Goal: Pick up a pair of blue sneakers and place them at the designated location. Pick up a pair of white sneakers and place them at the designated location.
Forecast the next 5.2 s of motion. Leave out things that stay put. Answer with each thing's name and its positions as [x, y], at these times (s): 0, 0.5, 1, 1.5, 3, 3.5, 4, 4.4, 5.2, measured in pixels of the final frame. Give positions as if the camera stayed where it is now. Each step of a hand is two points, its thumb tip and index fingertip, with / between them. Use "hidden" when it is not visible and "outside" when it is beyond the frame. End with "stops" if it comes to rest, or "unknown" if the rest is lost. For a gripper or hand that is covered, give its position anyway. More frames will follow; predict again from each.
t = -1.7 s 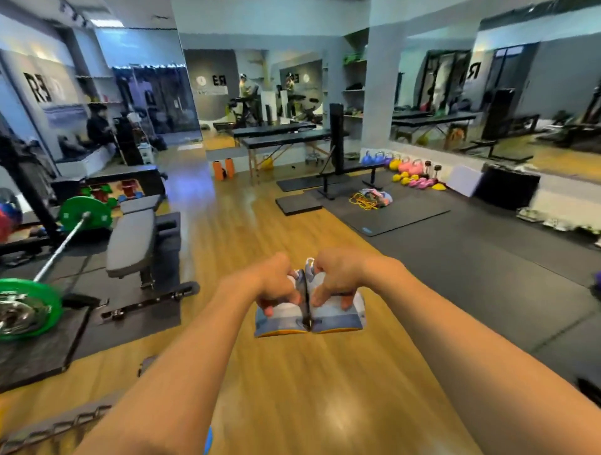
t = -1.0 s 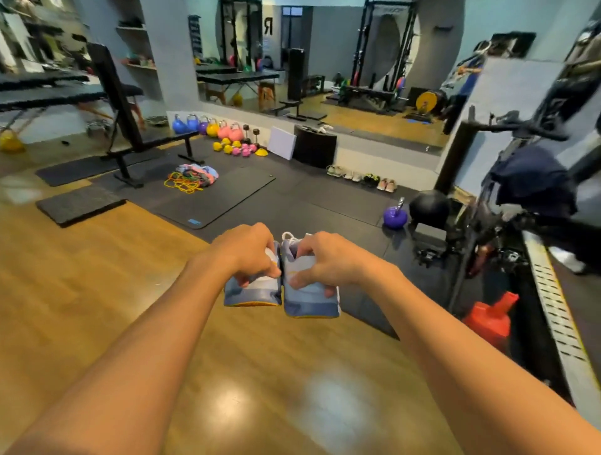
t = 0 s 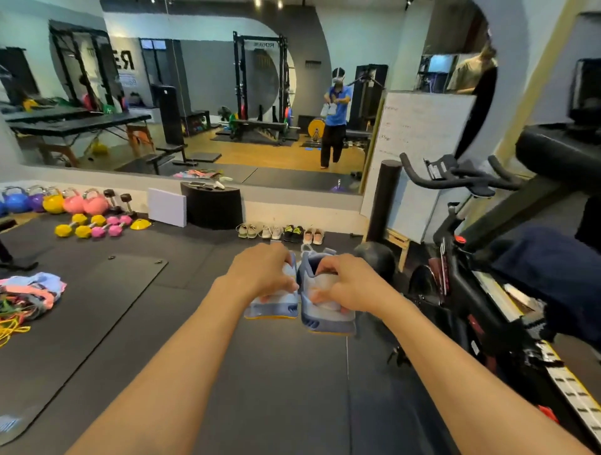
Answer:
light blue sneaker with orange sole: [275, 298] [296, 188] [307, 159] [321, 152] [329, 218] [329, 211] [329, 211] [329, 211] hidden
light blue sneaker with orange sole: [326, 302] [318, 188] [320, 154] [330, 156] [335, 222] [336, 214] [336, 214] [336, 214] hidden
left hand: [297, 285]/[291, 269] [304, 204]/[303, 195] [313, 178]/[313, 173] [319, 177]/[322, 175] [329, 242]/[331, 239] [332, 230]/[331, 230] [327, 161]/[326, 160] [303, 109]/[301, 107] [206, 88]/[200, 83]
right hand: [309, 296]/[316, 285] [312, 206]/[316, 202] [320, 177]/[324, 175] [331, 179]/[334, 178] [341, 242]/[339, 240] [337, 232]/[338, 229] [328, 165]/[328, 162] [306, 111]/[302, 106] [213, 96]/[204, 85]

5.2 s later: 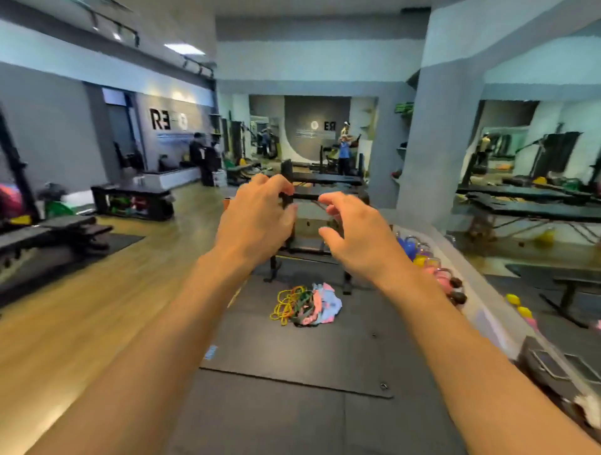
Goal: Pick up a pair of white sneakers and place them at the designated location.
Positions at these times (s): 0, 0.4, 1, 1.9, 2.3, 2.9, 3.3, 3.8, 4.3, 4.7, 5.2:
left hand: [293, 201]/[291, 188] outside outside unknown
right hand: [318, 227]/[317, 195] [29, 228]/[20, 197] outside unknown

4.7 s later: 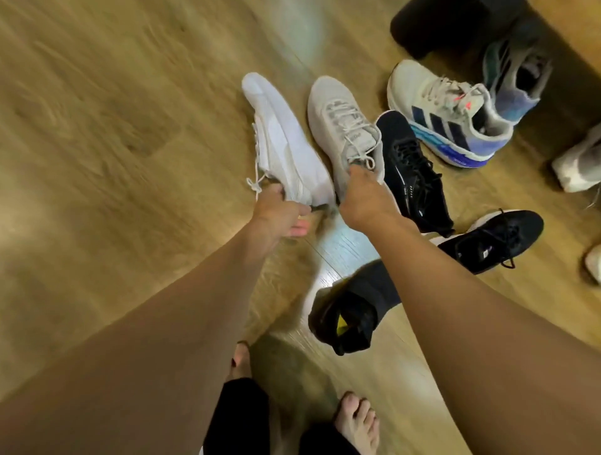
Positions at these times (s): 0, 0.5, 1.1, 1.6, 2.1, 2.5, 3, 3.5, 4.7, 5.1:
white lace-up sneaker: [285, 145] [283, 187] hidden hidden hidden hidden hidden hidden hidden hidden
white lace-up sneaker: [345, 136] [347, 219] hidden hidden hidden hidden hidden hidden hidden hidden
left hand: [308, 214]/[293, 193] [291, 188]/[285, 184] unknown
right hand: [348, 201]/[351, 172] [358, 224]/[356, 216] unknown

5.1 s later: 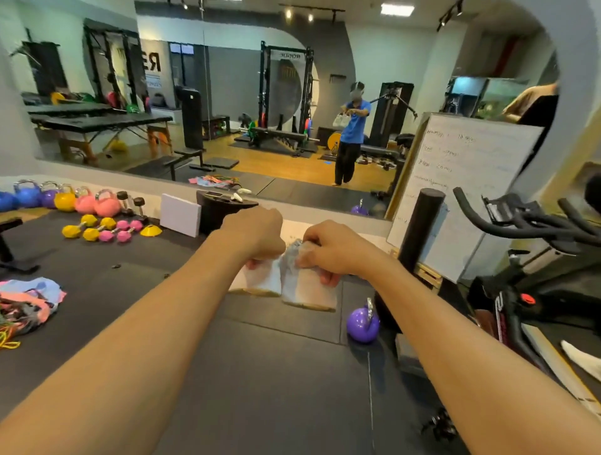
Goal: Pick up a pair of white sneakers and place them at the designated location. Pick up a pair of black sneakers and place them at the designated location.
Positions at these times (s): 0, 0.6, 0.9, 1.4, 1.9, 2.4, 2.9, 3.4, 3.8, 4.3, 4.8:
white lace-up sneaker: [258, 276] [279, 225] [283, 206] [294, 205] [292, 214] [269, 215] [248, 238] [249, 256] [250, 244] [250, 244] hidden
white lace-up sneaker: [308, 281] [303, 235] [301, 212] [309, 211] [306, 223] [281, 221] [260, 242] [259, 259] [260, 256] [260, 256] hidden
left hand: [262, 247]/[264, 246] [288, 206]/[285, 203] [291, 190]/[288, 188] [296, 196]/[297, 195] [295, 213]/[294, 211] [271, 216]/[270, 215] [247, 242]/[249, 241] [247, 264]/[247, 263] [253, 248]/[252, 248] [285, 169]/[286, 167] [314, 124]/[317, 121]
right hand: [297, 261]/[304, 254] [298, 214]/[298, 214] [298, 196]/[299, 193] [308, 196]/[309, 201] [305, 216]/[306, 217] [280, 217]/[280, 217] [258, 242]/[258, 241] [255, 262]/[255, 263] [257, 245]/[258, 245] [284, 169]/[286, 167] [312, 125]/[318, 118]

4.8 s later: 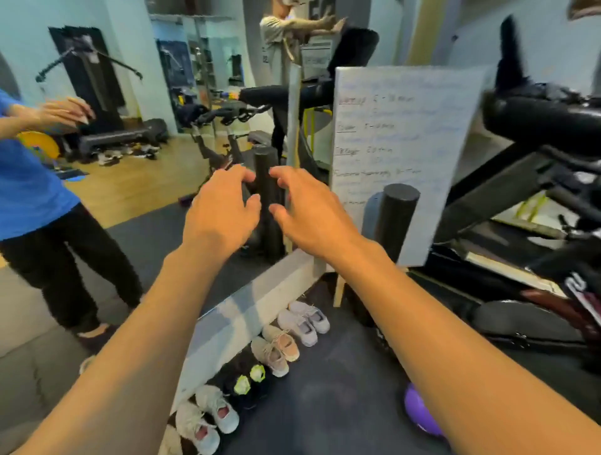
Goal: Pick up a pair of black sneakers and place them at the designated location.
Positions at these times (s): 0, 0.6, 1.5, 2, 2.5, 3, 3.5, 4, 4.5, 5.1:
left hand: [256, 192]/[252, 173] outside unknown
right hand: [270, 201]/[268, 164] outside unknown

